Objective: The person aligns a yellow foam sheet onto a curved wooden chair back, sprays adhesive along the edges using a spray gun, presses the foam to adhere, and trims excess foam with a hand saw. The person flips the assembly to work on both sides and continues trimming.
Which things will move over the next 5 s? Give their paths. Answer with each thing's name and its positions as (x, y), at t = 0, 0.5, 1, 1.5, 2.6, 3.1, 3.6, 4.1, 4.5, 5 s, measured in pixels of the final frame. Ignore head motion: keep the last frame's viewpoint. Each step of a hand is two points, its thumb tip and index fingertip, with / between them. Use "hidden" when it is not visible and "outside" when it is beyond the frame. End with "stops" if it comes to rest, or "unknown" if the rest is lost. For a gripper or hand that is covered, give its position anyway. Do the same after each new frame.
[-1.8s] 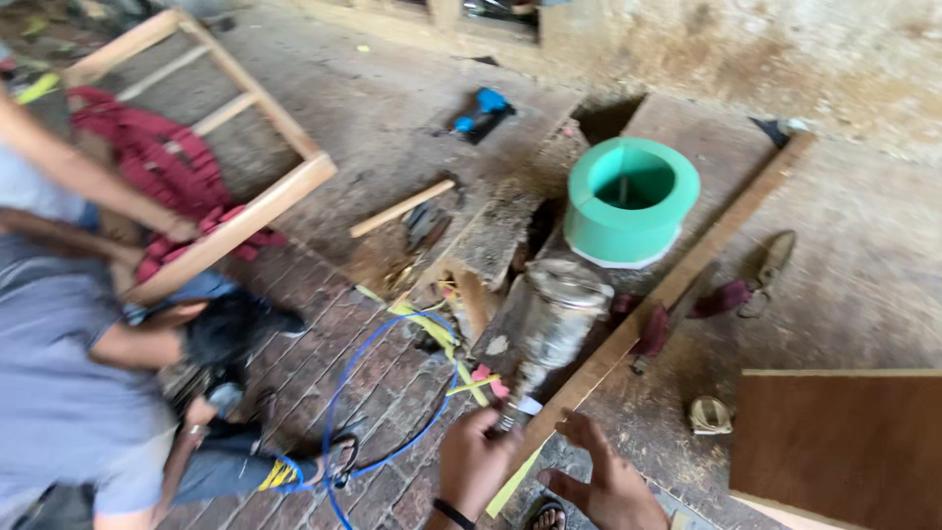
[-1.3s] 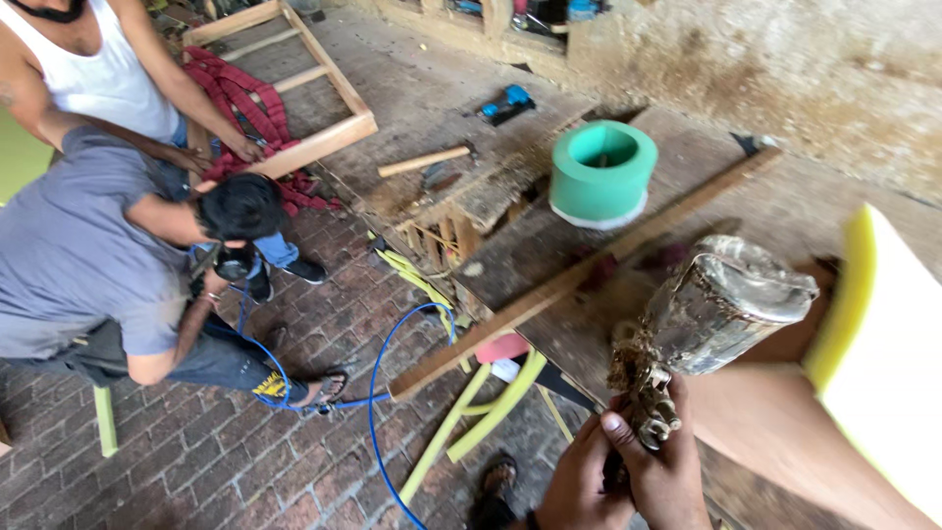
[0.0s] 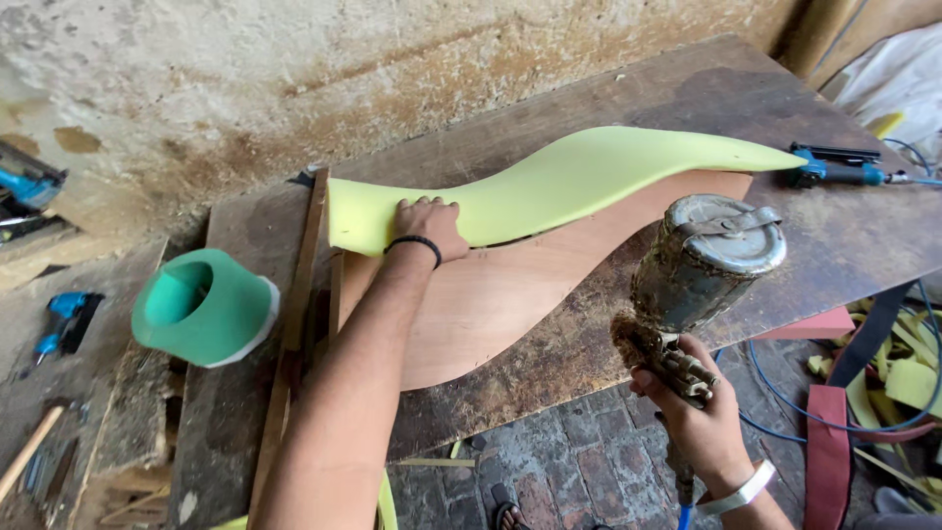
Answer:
metal spray gun: (677, 302) (695, 248) (725, 242) (825, 227) (926, 226) (782, 239) (650, 288) (568, 341) (575, 341) (630, 333)
curved wooden chair back: (493, 294) (487, 286) (472, 295) (460, 300) (441, 310) (449, 299) (473, 291) (480, 296) (484, 295) (487, 296)
yellow foam sheet: (545, 184) (536, 179) (529, 184) (512, 191) (512, 195) (515, 190) (539, 179) (538, 187) stops
blue air hose: (684, 517) (686, 467) (715, 449) (767, 439) (804, 443) (764, 450) (646, 503) outside outside outside
left hand: (462, 245)/(454, 214) (444, 255)/(440, 190) (433, 260)/(430, 197) (429, 263)/(427, 199) (452, 233)/(433, 212) (430, 216)/(413, 205) (345, 207)/(357, 205) (366, 200)/(379, 198) (366, 206)/(383, 203) (366, 208)/(382, 204)
right hand: (643, 376)/(659, 342) (655, 317)/(671, 284) (687, 310)/(694, 288) (769, 279)/(777, 257) (854, 271)/(869, 251) (735, 302)/(734, 278) (608, 359)/(612, 336) (511, 418)/(521, 399) (513, 415)/(523, 387) (571, 396)/(584, 372)

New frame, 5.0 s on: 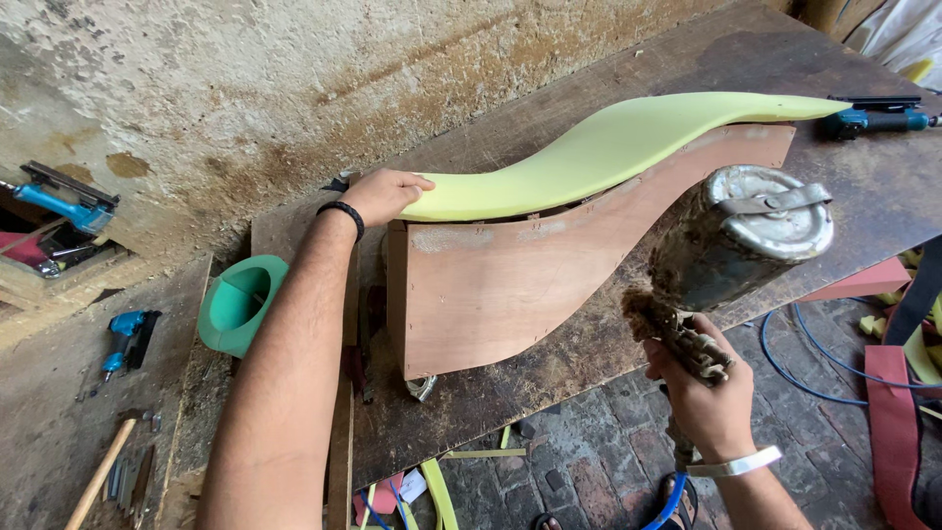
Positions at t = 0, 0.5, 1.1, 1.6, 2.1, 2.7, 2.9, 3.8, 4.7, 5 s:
metal spray gun: (704, 280) (750, 270) (873, 214) (634, 266) (604, 316) (669, 325) (682, 326) (640, 245) (581, 159) (521, 154)
curved wooden chair back: (530, 277) (527, 280) (533, 282) (515, 288) (512, 325) (535, 324) (542, 319) (531, 278) (509, 241) (485, 254)
yellow foam sheet: (589, 155) (584, 155) (577, 160) (555, 179) (526, 221) (587, 203) (601, 196) (582, 165) (543, 141) (484, 164)
blue air hose: (670, 503) (706, 496) (780, 441) outside outside outside outside hidden (568, 355) (528, 342)
left hand: (418, 192)/(431, 187) (414, 195)/(428, 190) (401, 206)/(420, 199) (439, 232)/(454, 225) (490, 274)/(504, 262) (514, 284)/(496, 244) (459, 306)/(417, 251) (452, 281)/(432, 284) (403, 254)/(377, 240) (408, 260)/(380, 245)
right hand: (649, 347)/(657, 325) (695, 330)/(711, 308) (803, 274)/(813, 257) (615, 327)/(612, 301) (586, 382)/(588, 356) (637, 401)/(641, 369) (656, 400)/(656, 371) (604, 311)/(607, 292) (546, 227)/(554, 210) (490, 225)/(498, 208)

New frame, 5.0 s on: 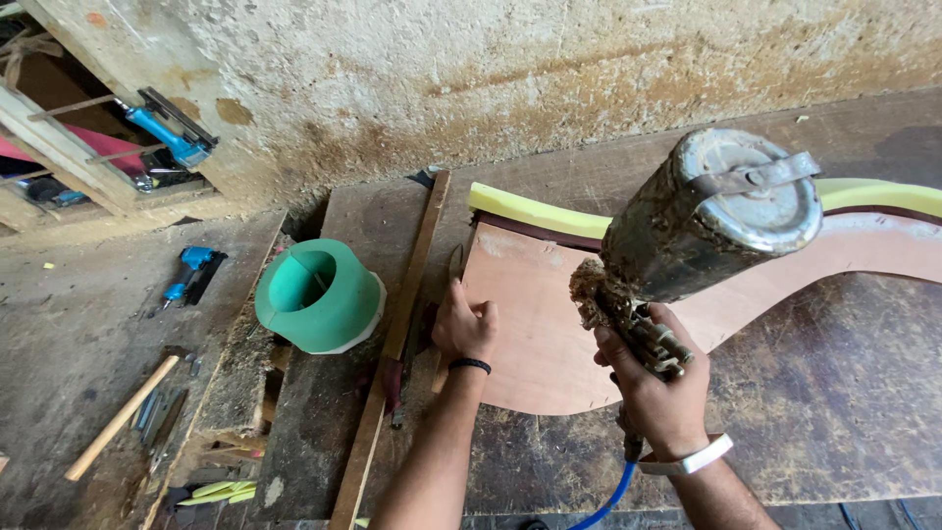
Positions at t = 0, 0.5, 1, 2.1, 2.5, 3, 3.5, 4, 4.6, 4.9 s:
metal spray gun: (665, 262) (736, 296) (845, 325) outside outside outside outside outside outside outside
curved wooden chair back: (567, 324) (592, 321) (615, 328) (592, 330) (588, 327) (582, 331) (573, 336) (573, 335) (572, 339) (564, 341)
yellow foam sheet: (596, 225) (665, 228) (697, 226) (648, 232) (646, 232) (656, 233) (650, 235) (649, 234) (646, 236) (638, 241)
blue air hose: (611, 501) outside outside outside outside outside outside outside outside outside
left hand: (481, 304)/(455, 278) (482, 306)/(455, 278) (480, 311)/(451, 282) (455, 312)/(422, 289) (457, 320)/(418, 302) (460, 333)/(423, 314) (462, 335)/(422, 313) (463, 340)/(427, 319) (463, 338)/(422, 317) (462, 330)/(423, 307)
right hand: (601, 335)/(613, 313) (673, 367)/(692, 339) (756, 395)/(780, 365) outside outside outside outside outside outside outside

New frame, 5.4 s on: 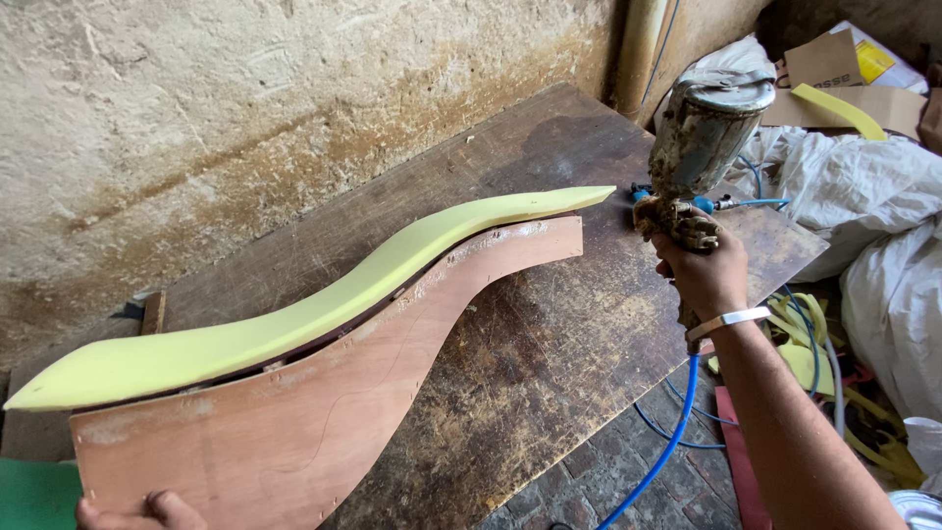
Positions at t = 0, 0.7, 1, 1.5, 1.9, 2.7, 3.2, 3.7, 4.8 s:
metal spray gun: (692, 180) (540, 191) (527, 199) (441, 245) (362, 273) (170, 288) (277, 291) (416, 267) (431, 321)
curved wooden chair back: (302, 424) (325, 402) (328, 401) (338, 388) (325, 391) (292, 397) (309, 388) (329, 386) (332, 392)
yellow foam sheet: (339, 297) (351, 288) (352, 284) (351, 281) (345, 284) (335, 270) (302, 299) (346, 277) (354, 279)
blue air hose: (665, 449) (573, 468) (563, 485) outside outside outside outside (465, 529) outside
left hand: (160, 488)/(86, 496) (170, 477)/(88, 488) (170, 471)/(90, 482) (184, 466)/(107, 470) (191, 459)/(114, 461) (203, 443)/(127, 444) (199, 444)/(125, 443) (189, 451)/(111, 451) (190, 458)/(112, 458)
right hand: (655, 240)/(667, 219) (522, 271)/(536, 228) (507, 282)/(516, 248) (433, 328)/(439, 295) (353, 361)/(357, 321) (179, 388)/(190, 360) (278, 382)/(297, 325) (402, 348)/(411, 308) (417, 400)/(425, 361)

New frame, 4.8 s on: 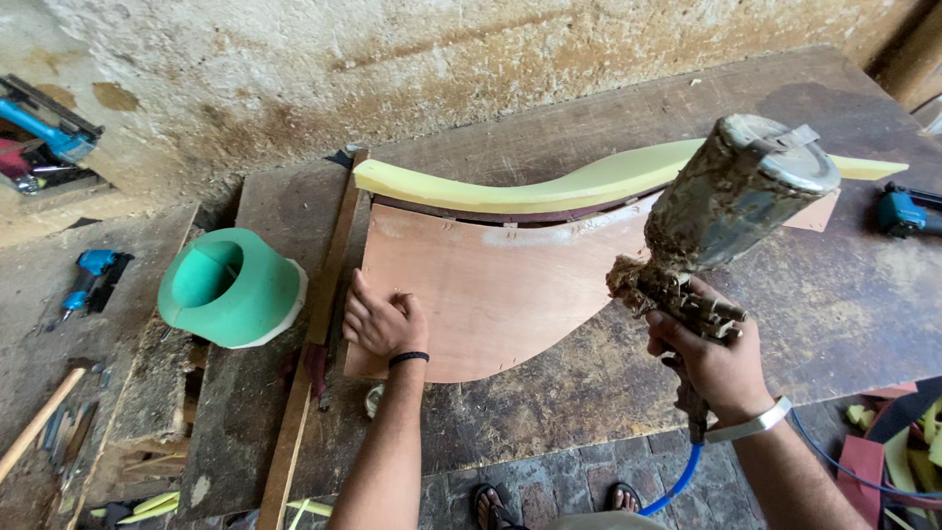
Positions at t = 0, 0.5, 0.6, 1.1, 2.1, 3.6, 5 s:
metal spray gun: (699, 247) outside outside (920, 229) (835, 196) (639, 224) (492, 201)
curved wooden chair back: (523, 287) (515, 293) (511, 296) (505, 312) (492, 321) (525, 295) (480, 297)
yellow foam sheet: (581, 188) (576, 195) (575, 194) (567, 207) (553, 216) (563, 199) (575, 193)
blue air hose: (680, 483) (781, 491) (794, 488) (775, 473) (743, 430) (629, 482) (453, 480)
left hand: (397, 296)/(349, 271) (390, 308)/(342, 285) (388, 309)/(343, 288) (386, 331)/(346, 313) (379, 339)/(329, 323) (402, 314)/(345, 289) (428, 310)/(375, 282)
right hand: (658, 317)/(666, 285) (864, 288)/(893, 265) (890, 288)/(925, 266) (831, 285)/(836, 266) (779, 249)/(793, 224) (617, 282)/(632, 247) (463, 280)/(491, 239)

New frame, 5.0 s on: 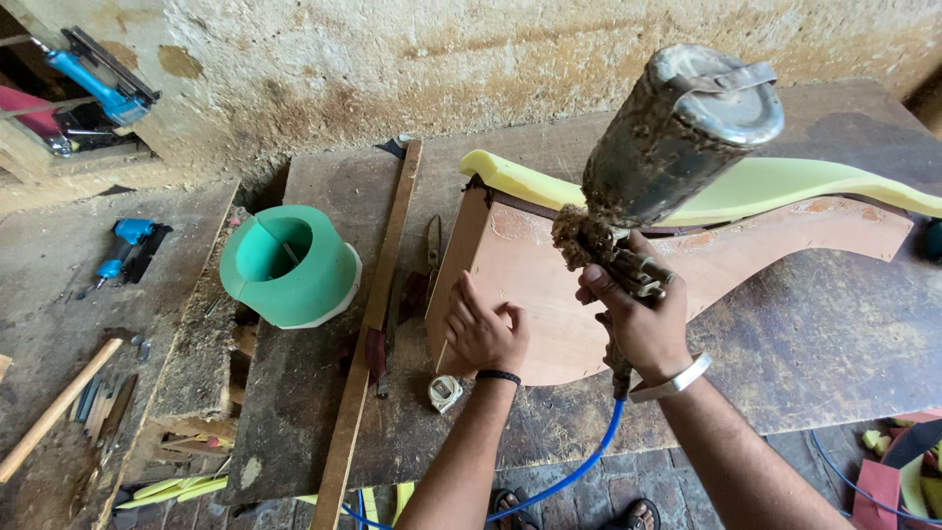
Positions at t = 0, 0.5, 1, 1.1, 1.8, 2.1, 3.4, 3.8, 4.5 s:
metal spray gun: (645, 194) (669, 263) (608, 367) (569, 377) (285, 347) (285, 351) (242, 340) stops
curved wooden chair back: (567, 294) (575, 328) (593, 337) (582, 337) (591, 343) stops
yellow foam sheet: (714, 194) (789, 231) (757, 283) (723, 293) (455, 232) stops
blue air hose: (574, 474) outside outside outside outside outside outside outside outside
left hand: (506, 304)/(458, 272) (514, 342)/(468, 317) (532, 404)/(486, 364) (527, 413)/(492, 371) outside outside outside outside/(239, 526) (438, 493)/(435, 471)
right hand: (589, 273)/(611, 235) (625, 346)/(619, 311) (589, 463)/(575, 432) (551, 471)/(541, 432) (260, 413)/(280, 375) (274, 405)/(288, 373) (234, 385)/(268, 354) (304, 472)/(312, 446) (610, 503)/(603, 487)

